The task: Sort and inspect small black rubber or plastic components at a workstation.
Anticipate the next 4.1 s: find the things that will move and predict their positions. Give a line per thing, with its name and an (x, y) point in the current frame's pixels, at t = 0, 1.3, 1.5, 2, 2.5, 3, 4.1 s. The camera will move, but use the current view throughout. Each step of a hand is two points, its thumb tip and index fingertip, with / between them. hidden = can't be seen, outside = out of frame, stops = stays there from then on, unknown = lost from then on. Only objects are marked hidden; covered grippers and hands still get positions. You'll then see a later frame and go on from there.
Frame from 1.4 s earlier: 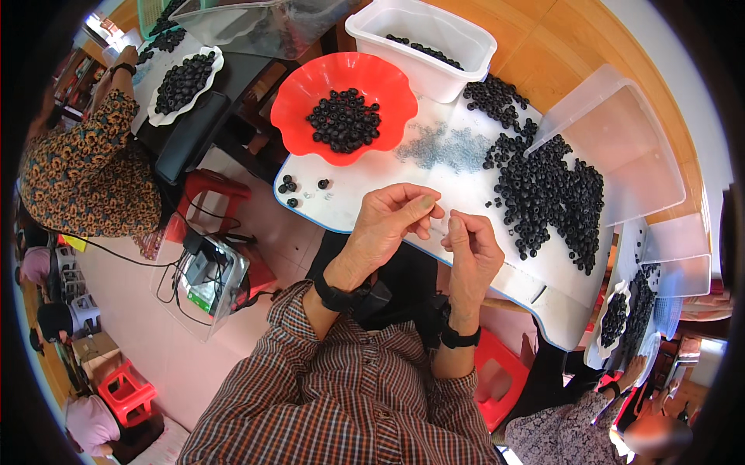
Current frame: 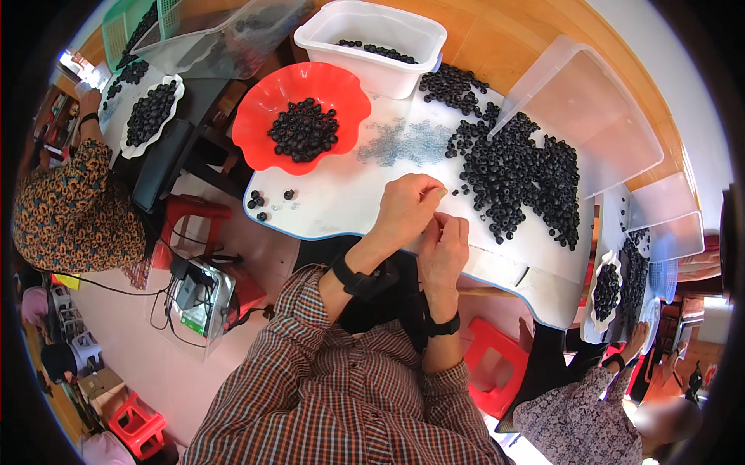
black round plastic cap: (455, 193) hidden hidden hidden (468, 189) (446, 207) hidden
left hand: (440, 191)/(439, 187) (473, 185)/(469, 182) (472, 186)/(468, 183) (469, 188)/(472, 186) (461, 185)/(471, 183) (437, 203)/(445, 196) (428, 213)/(433, 208)
right hand: (433, 221)/(438, 216) (451, 227)/(455, 223) (453, 227)/(455, 223) unknown

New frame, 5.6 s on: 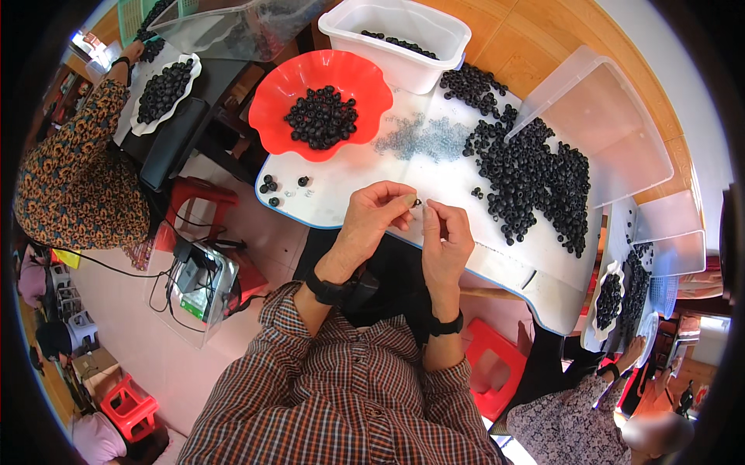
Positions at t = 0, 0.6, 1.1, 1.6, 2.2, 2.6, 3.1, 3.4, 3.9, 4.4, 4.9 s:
left hand: (410, 198)/(413, 194) (415, 205)/(422, 202) stops
right hand: (429, 213)/(434, 205) (422, 217)/(429, 214) (420, 218)/(429, 218) (422, 217)/(430, 214) (419, 218)/(425, 216) (419, 218)/(424, 217) (418, 218)/(425, 217) (420, 220)/(426, 218) (425, 223)/(434, 216) (423, 224)/(432, 219) (417, 222)/(428, 222)

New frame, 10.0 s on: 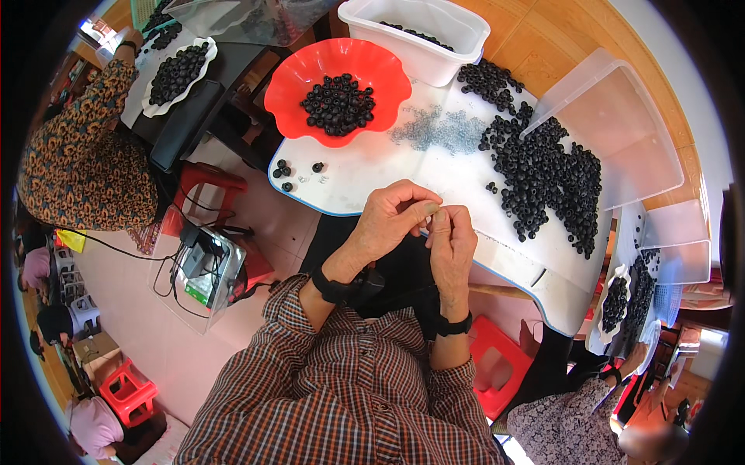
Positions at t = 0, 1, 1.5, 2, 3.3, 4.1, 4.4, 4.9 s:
black round plastic cap: hidden hidden (431, 212) (409, 204) (417, 205) (414, 208) (411, 208) (406, 208)
tiny black plastic insert: hidden hidden hidden (456, 201) (447, 189) stops
left hand: (431, 205)/(436, 203) (441, 211)/(445, 208) (430, 200)/(436, 207) (404, 194)/(414, 198) (409, 196)/(421, 199) (407, 200)/(418, 200) (407, 206)/(419, 206) (399, 197)/(413, 199)
right hand: (441, 211)/(436, 218) (453, 208)/(439, 224) (446, 211)/(447, 218) (458, 206)/(462, 200) (429, 209)/(434, 203) (424, 212)/(428, 202) (421, 214)/(423, 208) (455, 196)/(458, 187)

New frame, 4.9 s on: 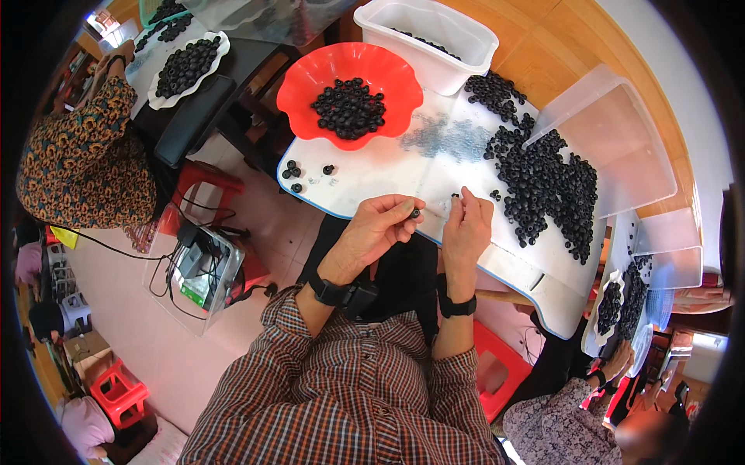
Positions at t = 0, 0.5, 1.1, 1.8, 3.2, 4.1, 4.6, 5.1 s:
black round plastic cap: (414, 213) (421, 213) (429, 215) (432, 212) (438, 226) (435, 234) hidden hidden
tiny black plastic insert: (455, 196) (438, 208) (441, 210) (446, 217) (443, 235) (439, 241) hidden hidden
left hand: (408, 202)/(421, 205) (416, 205)/(429, 206) (420, 205)/(437, 204) (421, 201)/(438, 200) (427, 221)/(440, 211) (424, 227)/(439, 219) (427, 228)/(433, 215) (426, 239)/(428, 227)
right hand: (460, 203)/(463, 194) (438, 215)/(443, 209) (443, 215)/(442, 202) (448, 220)/(448, 208) (443, 235)/(452, 227) (439, 240)/(450, 232) (438, 239)/(442, 233) (427, 244)/(430, 239)

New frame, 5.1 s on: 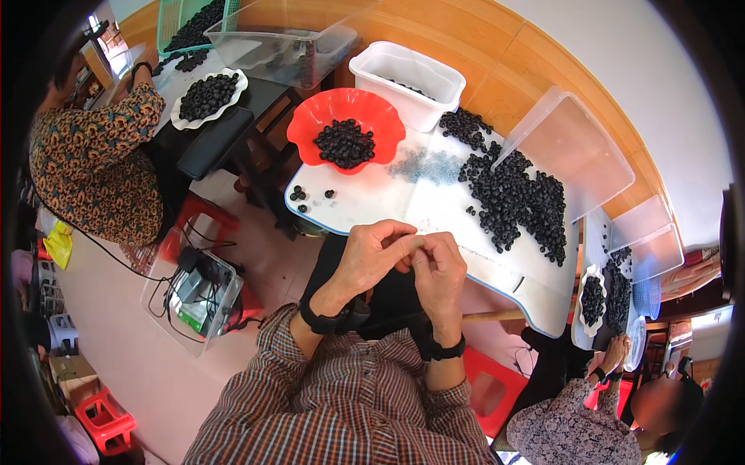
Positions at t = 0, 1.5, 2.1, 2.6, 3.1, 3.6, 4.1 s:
left hand: (415, 240)/(415, 233) (342, 141)/(347, 139) (426, 192)/(430, 183) (411, 207)/(416, 203) (421, 207)/(424, 206) (427, 204)/(429, 203) (415, 191)/(406, 176)
right hand: (416, 247)/(418, 242) (436, 248)/(438, 245) (442, 255)/(444, 254) (399, 287)/(400, 279) outside outside (432, 268)/(449, 279)

